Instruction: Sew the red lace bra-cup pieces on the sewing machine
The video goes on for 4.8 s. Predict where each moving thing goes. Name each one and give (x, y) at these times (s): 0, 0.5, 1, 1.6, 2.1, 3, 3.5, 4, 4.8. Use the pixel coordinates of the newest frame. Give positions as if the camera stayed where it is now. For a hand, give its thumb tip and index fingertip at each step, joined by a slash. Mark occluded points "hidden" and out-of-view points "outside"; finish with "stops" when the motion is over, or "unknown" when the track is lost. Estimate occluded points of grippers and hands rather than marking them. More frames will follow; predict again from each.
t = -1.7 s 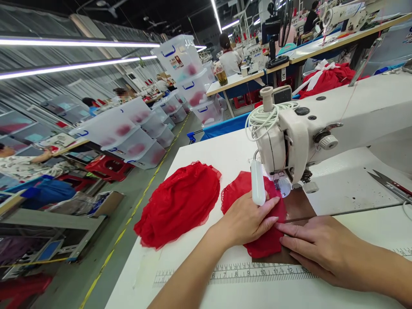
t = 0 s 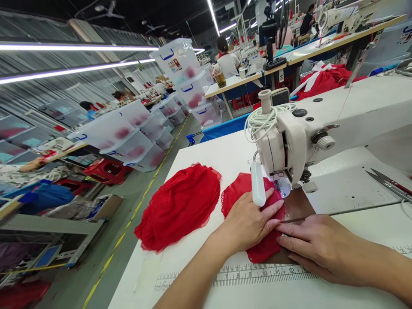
left hand: (280, 222)/(281, 201) (280, 221)/(281, 199) (278, 216)/(279, 195) (270, 212)/(271, 214) (273, 211)/(270, 213) (274, 210)/(276, 209) (267, 227)/(281, 211) (270, 224)/(282, 210) (271, 226)/(280, 211)

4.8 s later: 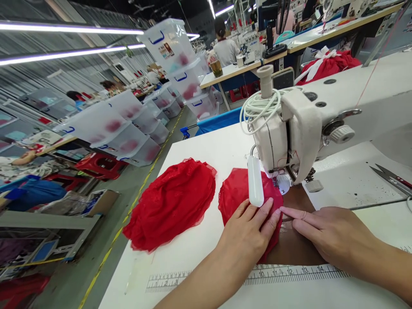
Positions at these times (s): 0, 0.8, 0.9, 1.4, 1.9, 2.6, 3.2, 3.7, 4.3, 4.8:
red lace bra-cup piece: (251, 212) (250, 211) (250, 212) (250, 208) (250, 207) (248, 203) (249, 203) stops
left hand: (269, 225)/(278, 209) (283, 232)/(277, 199) (286, 240)/(278, 199) (289, 246)/(280, 203) (290, 245)/(280, 201) (284, 239)/(278, 208) (289, 248)/(279, 205) (294, 257)/(278, 207) (296, 255)/(281, 206) (296, 253)/(281, 204)
right hand: (312, 222)/(297, 229) (305, 226)/(297, 238) (304, 228)/(297, 238) (303, 228)/(297, 238) (301, 226)/(300, 236) (304, 217)/(291, 223) (302, 213)/(287, 213) (306, 208)/(292, 213) (308, 207)/(286, 206) (305, 204)/(284, 201)

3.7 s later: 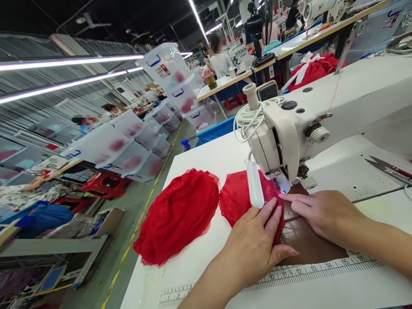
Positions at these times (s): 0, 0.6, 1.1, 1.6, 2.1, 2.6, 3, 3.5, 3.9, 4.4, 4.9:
red lace bra-cup piece: (251, 205) (251, 205) (251, 203) (250, 202) (248, 195) (250, 198) (250, 198) (251, 200) stops
left hand: (300, 255)/(281, 208) (303, 253)/(284, 206) (302, 251)/(283, 204) (295, 246)/(282, 205) (278, 226)/(277, 210) (295, 253)/(285, 208) (276, 224)/(278, 208) (277, 217)/(282, 213) (293, 233)/(282, 201) (299, 239)/(281, 199) (299, 238)/(281, 199)
right hand: (308, 206)/(295, 212) (309, 204)/(289, 205) (306, 202)/(286, 201) (304, 201)/(289, 204) (304, 203)/(289, 209) (307, 201)/(293, 207) (310, 205)/(291, 205) (308, 207)/(294, 212) (302, 215)/(294, 221) (303, 216)/(298, 224) (304, 217)/(298, 223)

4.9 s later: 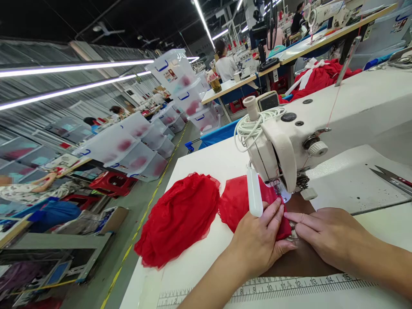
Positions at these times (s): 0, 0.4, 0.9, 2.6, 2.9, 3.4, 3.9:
left hand: (299, 249)/(282, 206) (300, 253)/(282, 206) (299, 252)/(282, 206) (299, 256)/(280, 216) (300, 256)/(282, 214) (301, 255)/(281, 210) (307, 258)/(284, 212)

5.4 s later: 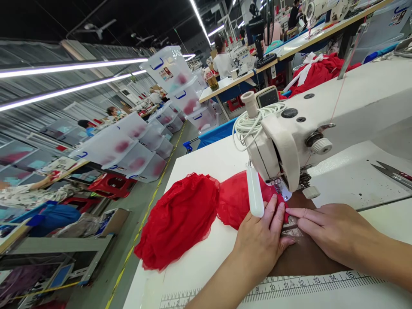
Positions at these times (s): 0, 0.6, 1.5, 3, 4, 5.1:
red lace bra-cup piece: (249, 200) (249, 200) (247, 198) (254, 262) outside outside
left hand: (297, 240)/(282, 203) (293, 235)/(280, 201) (288, 227)/(277, 197) outside/(297, 283) (211, 302)/(223, 293) (248, 299)/(263, 286)
right hand: (312, 221)/(293, 222) (313, 221)/(295, 221) (313, 219)/(292, 217) (317, 215)/(311, 224) (297, 287)/(304, 280) (309, 281)/(300, 270)

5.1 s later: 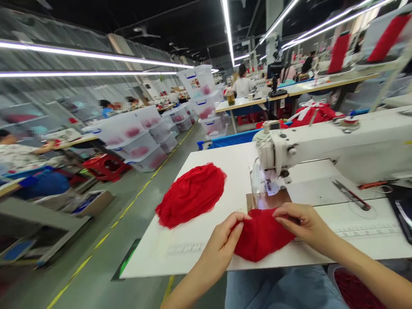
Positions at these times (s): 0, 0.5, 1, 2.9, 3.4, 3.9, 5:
red lace bra-cup piece: (263, 233) (320, 236) (394, 240) hidden hidden (294, 175) (294, 175)
red lace bra-cup piece: hidden hidden hidden (188, 190) (193, 190) (182, 188) (247, 240)
right hand: (274, 218)/(270, 220) (318, 228)/(301, 206) (350, 233)/(339, 232) unknown

